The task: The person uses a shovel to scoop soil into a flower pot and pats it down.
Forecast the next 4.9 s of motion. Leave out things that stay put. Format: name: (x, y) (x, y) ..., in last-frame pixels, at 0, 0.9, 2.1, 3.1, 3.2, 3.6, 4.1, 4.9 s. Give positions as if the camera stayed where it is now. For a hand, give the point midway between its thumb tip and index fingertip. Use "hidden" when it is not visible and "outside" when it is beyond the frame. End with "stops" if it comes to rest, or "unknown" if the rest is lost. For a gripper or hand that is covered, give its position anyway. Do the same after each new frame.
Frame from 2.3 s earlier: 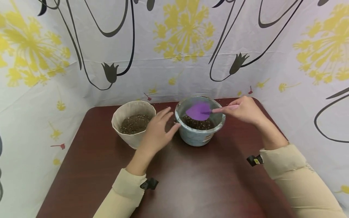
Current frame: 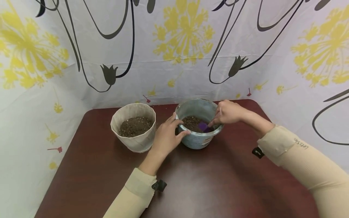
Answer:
purple shovel with pink handle: (206, 127) (201, 128) (206, 118) (212, 115) (213, 115) (213, 112) (206, 111) (187, 109)
left hand: (190, 128) (190, 128) (190, 127) (190, 127) (190, 127) (177, 119) (159, 119) (136, 124)
right hand: (215, 125) (215, 127) (222, 121) (228, 117) (229, 117) (229, 115) (220, 113) (205, 114)

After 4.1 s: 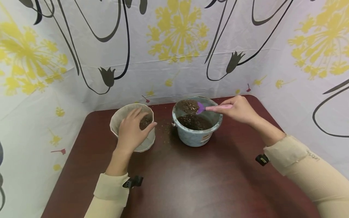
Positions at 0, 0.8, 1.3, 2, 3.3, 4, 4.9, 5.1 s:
purple shovel with pink handle: (202, 108) (183, 108) (168, 110) (150, 112) (147, 110) (169, 105) (190, 105) (193, 109)
left hand: (156, 118) (133, 124) (124, 130) (124, 133) (123, 133) (139, 126) (166, 123) (173, 124)
right hand: (216, 110) (200, 112) (183, 112) (165, 113) (164, 112) (184, 107) (205, 110) (209, 112)

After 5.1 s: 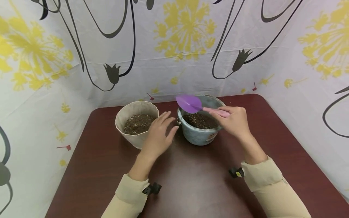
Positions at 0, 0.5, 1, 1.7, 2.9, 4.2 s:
purple shovel with pink handle: (199, 107) (206, 119) (202, 119) (211, 108) (206, 125) (208, 118)
left hand: (179, 123) (191, 125) stops
right hand: (215, 111) (221, 120) (215, 120) (222, 103) (221, 122) (221, 117)

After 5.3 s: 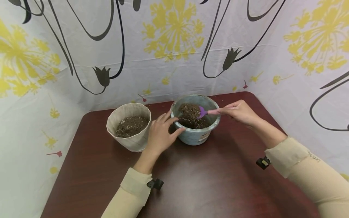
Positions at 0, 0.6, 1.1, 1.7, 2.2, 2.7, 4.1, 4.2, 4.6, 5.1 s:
purple shovel with pink handle: (204, 112) (204, 111) (199, 106) (181, 107) (167, 109) (153, 111) (140, 109) (141, 110) (145, 108) (165, 103)
left hand: (185, 124) (177, 120) (162, 119) (147, 121) (133, 124) (123, 128) (120, 132) (120, 130) (122, 126) (137, 124)
right hand: (219, 113) (221, 113) (213, 104) (199, 108) (182, 107) (168, 110) (159, 113) (159, 114) (161, 111) (180, 105)

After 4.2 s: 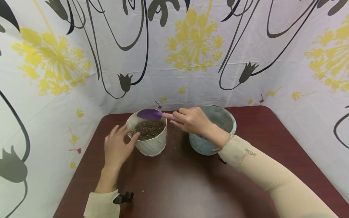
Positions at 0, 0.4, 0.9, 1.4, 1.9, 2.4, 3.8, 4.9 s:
purple shovel with pink handle: (160, 114) (164, 113) (183, 109) (204, 110) (220, 115) (222, 121) (215, 133) (214, 130)
left hand: (138, 132) (141, 128) (155, 128) (172, 126) (196, 129) (202, 132) (201, 133) (199, 130)
right hand: (177, 120) (179, 117) (197, 112) (220, 112) (233, 114) (231, 121) (228, 131) (226, 127)

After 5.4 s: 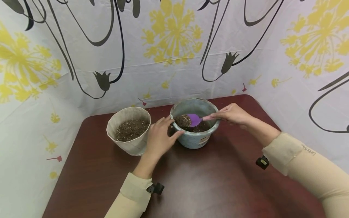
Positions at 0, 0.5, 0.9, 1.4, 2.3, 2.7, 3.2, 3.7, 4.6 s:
purple shovel with pink handle: (199, 119) (202, 116) (203, 114) (194, 110) (162, 114) (148, 114) (143, 111) (138, 121) (144, 116)
left hand: (182, 126) (182, 126) (180, 126) (164, 124) (129, 134) (123, 137) stops
right hand: (212, 117) (216, 115) (220, 116) (211, 111) (177, 112) (161, 113) (157, 114) (153, 122) (157, 115)

